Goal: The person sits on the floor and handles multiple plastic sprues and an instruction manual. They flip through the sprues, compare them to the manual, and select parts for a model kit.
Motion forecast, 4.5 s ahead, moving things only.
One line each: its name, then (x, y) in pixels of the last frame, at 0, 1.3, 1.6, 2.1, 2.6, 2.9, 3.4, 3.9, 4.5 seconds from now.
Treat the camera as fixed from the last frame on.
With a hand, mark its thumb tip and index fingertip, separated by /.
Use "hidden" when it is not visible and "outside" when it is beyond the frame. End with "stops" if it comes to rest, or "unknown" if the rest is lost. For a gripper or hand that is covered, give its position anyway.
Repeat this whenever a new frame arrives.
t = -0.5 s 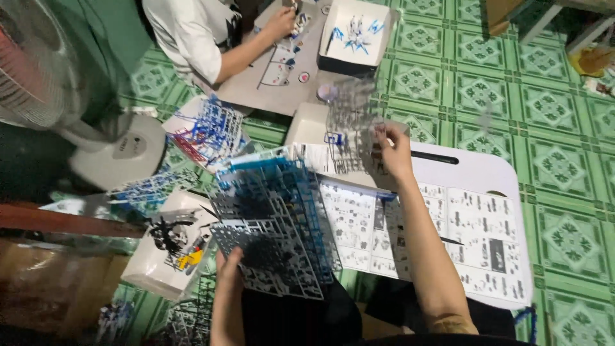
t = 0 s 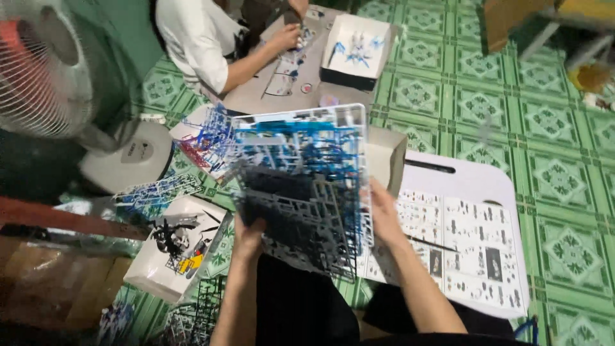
stack of grey, blue and white plastic sprues: (300, 190) (236, 223) (284, 137) (337, 131) (336, 136) (339, 132) (341, 125) (334, 141) (341, 124)
left hand: (267, 222)/(254, 204) (207, 249)/(187, 230) (255, 160)/(234, 158) (339, 138)/(316, 120) (327, 145)/(299, 124) (329, 136)/(307, 120) (322, 131)/(300, 112) (337, 151)/(310, 139) (331, 160)/(312, 133)
right hand: (364, 194)/(359, 176) (374, 164)/(372, 160) (377, 127)/(363, 124) (359, 160)/(368, 136) (351, 157)/(366, 139) (347, 149)/(360, 136) (351, 149)/(378, 117) (353, 174)/(352, 147) (351, 166)/(354, 144)

